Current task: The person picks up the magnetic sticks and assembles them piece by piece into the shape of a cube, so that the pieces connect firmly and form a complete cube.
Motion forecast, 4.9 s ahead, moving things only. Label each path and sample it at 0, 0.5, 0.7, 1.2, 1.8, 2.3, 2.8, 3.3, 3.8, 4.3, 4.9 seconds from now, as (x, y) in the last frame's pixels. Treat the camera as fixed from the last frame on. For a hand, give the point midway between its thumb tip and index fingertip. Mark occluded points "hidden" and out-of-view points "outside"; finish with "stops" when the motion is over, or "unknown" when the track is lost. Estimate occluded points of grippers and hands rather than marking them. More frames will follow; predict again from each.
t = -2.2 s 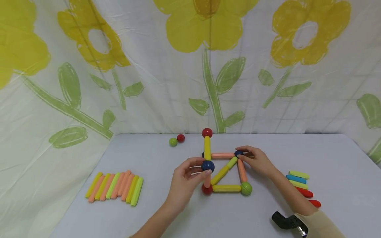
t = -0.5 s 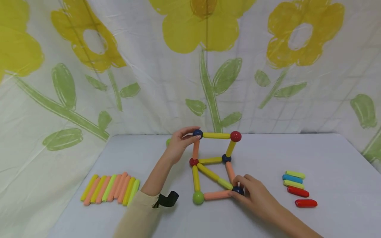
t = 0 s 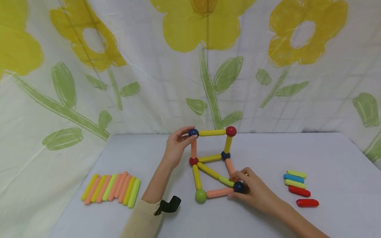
magnetic stick-and-ball frame: (214, 165) (214, 165) (214, 166) (215, 166) (214, 166) (214, 166) (214, 167) (215, 168) (215, 166) (223, 161) (223, 161)
long yellow magnetic stick: (212, 133) (213, 133) (212, 133) (212, 133) (212, 134) (212, 134) (212, 134) (212, 134) (213, 135) (224, 132) (223, 131)
left hand: (193, 133) (194, 134) (193, 134) (193, 135) (193, 135) (193, 135) (193, 135) (193, 136) (193, 138) (203, 132) (202, 131)
right hand: (226, 188) (224, 193) (224, 193) (231, 192) (229, 184) (218, 184) (219, 182) (221, 171) (221, 157) (231, 154) (233, 154)

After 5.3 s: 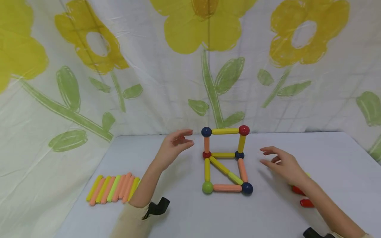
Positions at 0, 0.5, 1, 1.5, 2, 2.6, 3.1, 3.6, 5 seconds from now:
long lime-green magnetic stick: (138, 194) (138, 194) (140, 193) (149, 195) (154, 194) (180, 160) (199, 150) (208, 159) (211, 160)
short lime-green magnetic stick: (300, 174) (300, 174) (298, 172) (298, 171) (299, 169) (277, 141) (253, 141) (237, 156) (237, 158)
left hand: (189, 138) (140, 169) (139, 181) (153, 186) (159, 190) (182, 156) (201, 149) (211, 159) (213, 161)
right hand: (259, 156) (301, 171) (299, 171) (299, 171) (300, 169) (277, 143) (254, 143) (237, 157) (233, 159)

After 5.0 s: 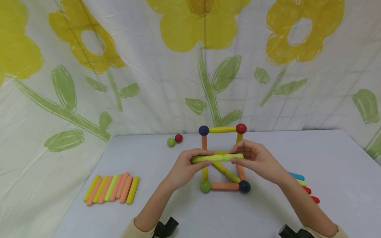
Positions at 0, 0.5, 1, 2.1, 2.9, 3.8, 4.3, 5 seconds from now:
long lime-green magnetic stick: (207, 159) (218, 152) (216, 148) (218, 149) (217, 146) stops
short lime-green magnetic stick: (233, 157) (239, 146) (231, 142) (234, 144) (233, 138) stops
left hand: (210, 159) (206, 157) (197, 142) (200, 129) (200, 129) (200, 129) (200, 131) (199, 132)
right hand: (230, 157) (235, 147) (227, 144) (237, 134) (234, 130) (236, 128) (237, 129) (240, 129)

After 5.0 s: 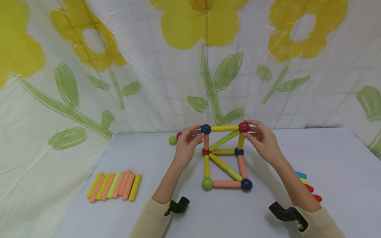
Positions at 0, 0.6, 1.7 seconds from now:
left hand: (200, 131) (192, 130) (169, 136)

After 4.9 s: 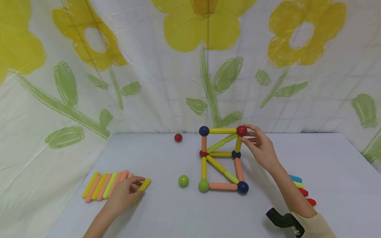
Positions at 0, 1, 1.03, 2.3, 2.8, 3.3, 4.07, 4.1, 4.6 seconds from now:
green magnetic ball: (183, 180) (183, 180) (184, 180) (200, 157) (202, 160) (204, 159) (204, 164) stops
long yellow magnetic stick: (141, 191) (178, 200) (178, 200) (203, 173) (204, 174) stops
left hand: (142, 187) (177, 194) (177, 194) (200, 169) (201, 170) (202, 170) (202, 173) (202, 173) (199, 172)

